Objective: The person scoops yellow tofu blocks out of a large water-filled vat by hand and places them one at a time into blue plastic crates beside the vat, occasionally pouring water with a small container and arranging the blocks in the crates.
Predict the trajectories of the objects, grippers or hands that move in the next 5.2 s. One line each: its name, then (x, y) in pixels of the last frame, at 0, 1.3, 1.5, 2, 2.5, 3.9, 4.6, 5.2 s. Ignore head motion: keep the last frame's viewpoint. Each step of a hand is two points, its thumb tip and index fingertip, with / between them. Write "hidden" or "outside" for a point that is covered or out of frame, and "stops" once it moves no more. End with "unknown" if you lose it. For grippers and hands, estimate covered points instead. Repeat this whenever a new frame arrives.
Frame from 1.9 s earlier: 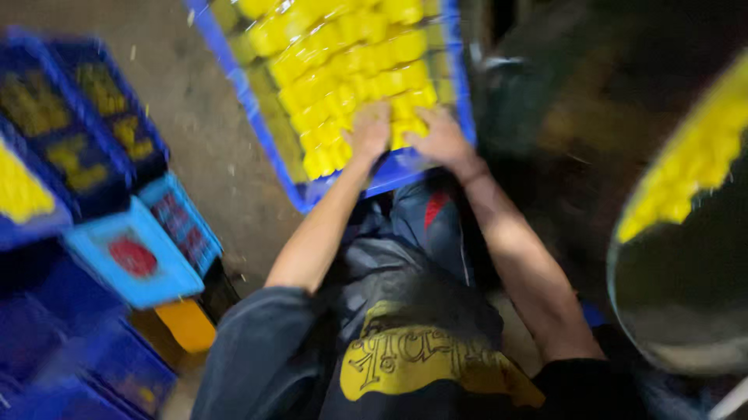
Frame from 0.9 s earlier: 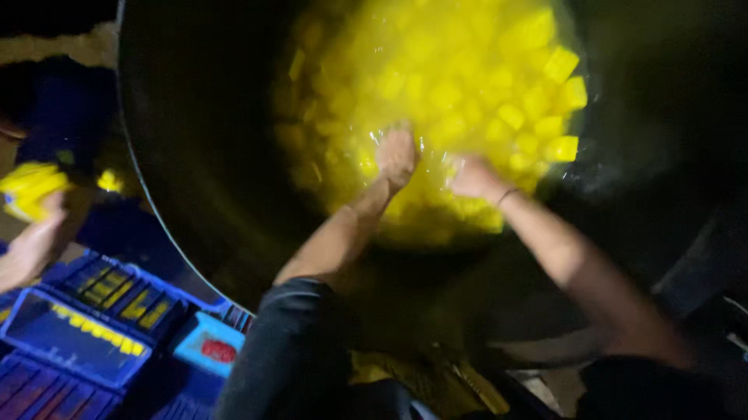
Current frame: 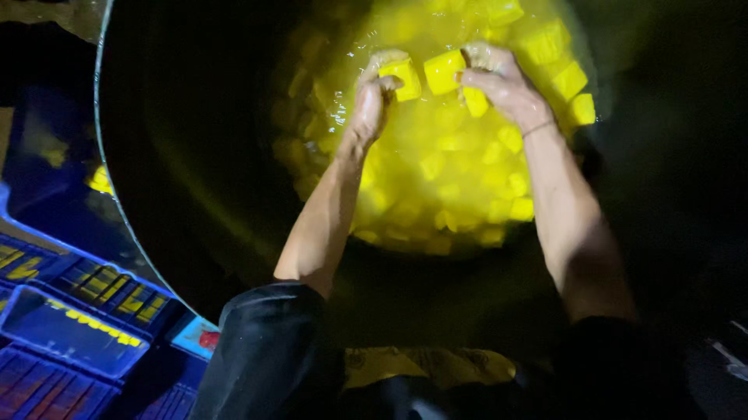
stack of yellow tofu blocks: (401, 79) (163, 167) (175, 203) (209, 243) (219, 240) hidden hidden hidden
yellow tofu block: hidden (364, 193) (238, 295) (208, 240) hidden hidden hidden hidden
stack of yellow tofu blocks: hidden hidden hidden hidden hidden hidden (399, 72) (416, 72)
left hand: (403, 76)/(411, 48) (90, 165)/(99, 130) (138, 209)/(132, 163) (180, 230)/(204, 191) (245, 242)/(227, 232) (408, 115)/(417, 101) (404, 78)/(414, 50) (387, 42)/(409, 29)
right hand: (450, 76)/(444, 56) (361, 200)/(347, 170) (245, 310)/(226, 264) (165, 280)/(165, 251) (178, 253)/(192, 220) (449, 143)/(439, 127) (449, 56)/(451, 22) (439, 64)/(439, 42)

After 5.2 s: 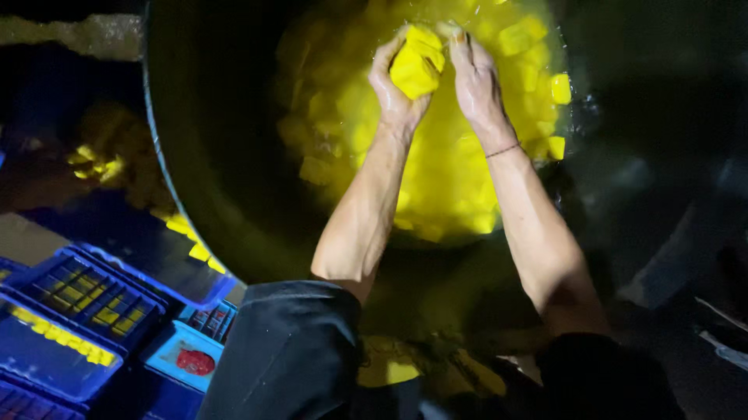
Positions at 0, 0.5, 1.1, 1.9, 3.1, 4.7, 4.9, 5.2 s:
stack of yellow tofu blocks: (416, 63) (328, 130) (195, 230) (237, 204) hidden hidden hidden hidden
stack of yellow tofu blocks: hidden hidden hidden hidden hidden outside (321, 29) (158, 120)
right hand: (439, 51)/(437, 34) (398, 141)/(391, 120) (201, 267)/(149, 231) (199, 207)/(210, 173) (437, 160)/(433, 136) (456, 123)/(460, 86) (430, 131)/(426, 108) (332, 219)/(318, 173)

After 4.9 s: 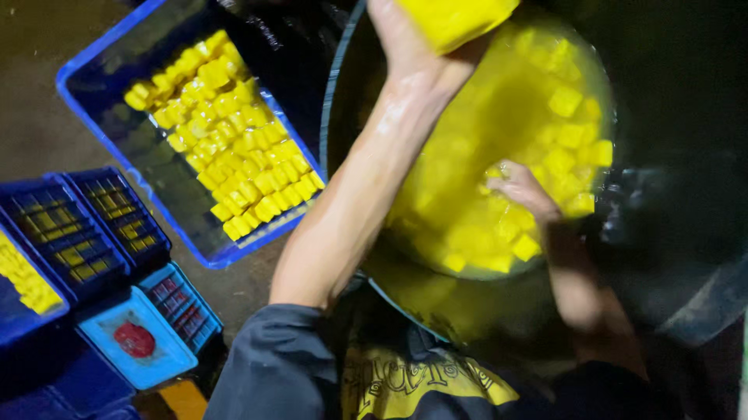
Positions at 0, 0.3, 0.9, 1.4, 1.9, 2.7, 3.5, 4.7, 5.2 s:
stack of yellow tofu blocks: (444, 58) (299, 75) (235, 176) (240, 189) hidden hidden hidden hidden hidden
yellow tofu block: hidden (413, 184) (235, 173) hidden hidden hidden hidden hidden hidden
stack of yellow tofu blocks: hidden hidden hidden hidden hidden hidden (504, 127) (318, 70) (296, 205)
yellow tofu block: hidden hidden hidden hidden hidden hidden hidden (407, 176) (297, 207)
right hand: (477, 174)/(477, 155) (412, 204)/(409, 163) (199, 186)/(203, 167) (191, 178)/(208, 159) (437, 230)/(445, 193) (496, 220)/(500, 201) (543, 140)/(542, 126) (403, 187)/(400, 149) (269, 238)/(244, 181)

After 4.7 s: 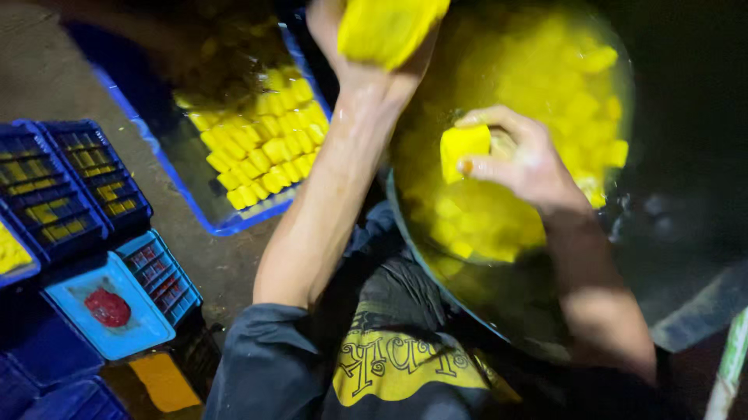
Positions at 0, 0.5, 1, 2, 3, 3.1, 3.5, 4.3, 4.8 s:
stack of yellow tofu blocks: (389, 26) (331, 174) (276, 142) hidden hidden hidden hidden hidden hidden
yellow tofu block: (464, 152) (332, 176) hidden hidden hidden hidden hidden hidden hidden
stack of yellow tofu blocks: hidden hidden hidden hidden hidden hidden (519, 53) (583, 75) outside
left hand: outside (304, 134)/(342, 114) (280, 137)/(268, 107) (503, 162)/(512, 153) (483, 78)/(485, 74) (482, 77)/(484, 73) (523, 55)/(528, 47) (573, 42)/(599, 30) outside
right hand: (460, 163)/(459, 123) (305, 205)/(284, 141) (236, 121)/(260, 77) (514, 191)/(522, 174) (553, 50)/(565, 60) (544, 33)/(559, 36) (563, 69)/(560, 54) (549, 144)/(561, 137) (502, 140)/(496, 111)

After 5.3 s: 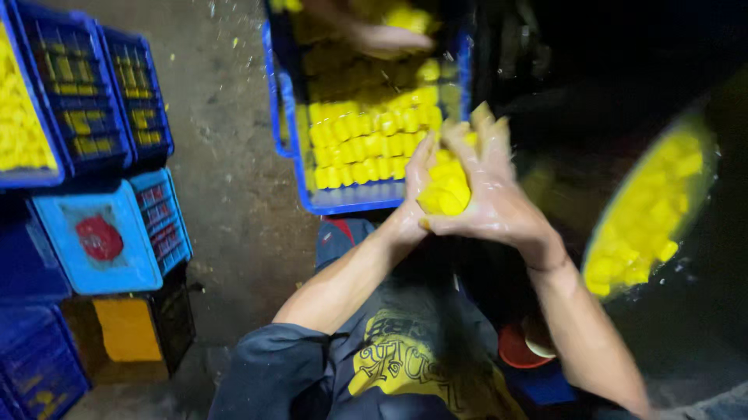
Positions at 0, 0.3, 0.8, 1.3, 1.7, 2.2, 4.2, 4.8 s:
stack of yellow tofu blocks: (446, 183) (388, 125) (352, 129) hidden hidden hidden hidden hidden
yellow tofu block: (449, 181) (391, 122) hidden hidden hidden hidden hidden hidden
yellow tofu block: hidden hidden hidden hidden hidden hidden (632, 201) (445, 176)
left hand: (424, 132)/(460, 123) (351, 105)/(381, 100) (363, 144)/(345, 111) (598, 115)/(590, 89) (539, 223)/(540, 220) (515, 200)/(521, 196) unknown
right hand: (435, 221)/(445, 139) (360, 116)/(350, 100) (306, 83)/(328, 62) (566, 280)/(598, 244) (559, 233)/(572, 225) (606, 209)/(604, 201) (622, 210)/(627, 172) (432, 195)/(434, 132)

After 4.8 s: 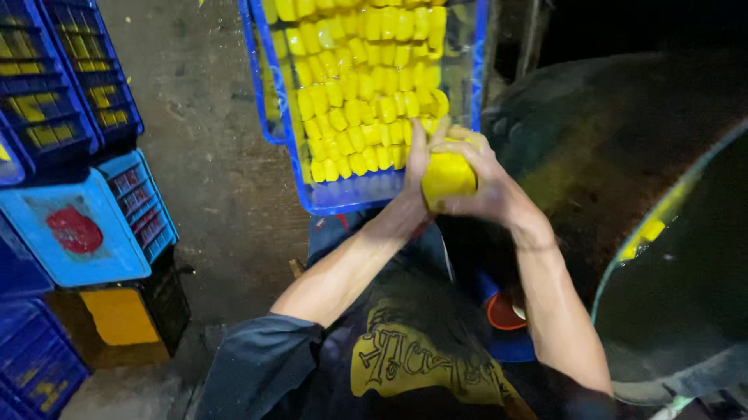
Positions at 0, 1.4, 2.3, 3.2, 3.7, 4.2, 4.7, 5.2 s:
stack of yellow tofu blocks: hidden hidden hidden (610, 174) (606, 151) (599, 109) (445, 171) (330, 75)
yellow tofu block: hidden hidden hidden hidden hidden (628, 252) (449, 166) hidden
left hand: (420, 118)/(462, 111) (637, 249)/(668, 240) (555, 125)/(553, 121) (604, 147)/(615, 144) unknown
right hand: (439, 203)/(441, 136) (584, 238)/(584, 234) (638, 147)/(642, 139) (625, 182)/(639, 172) (506, 221)/(519, 226) (624, 259)/(614, 223) (429, 196)/(427, 128) (294, 60)/(331, 11)

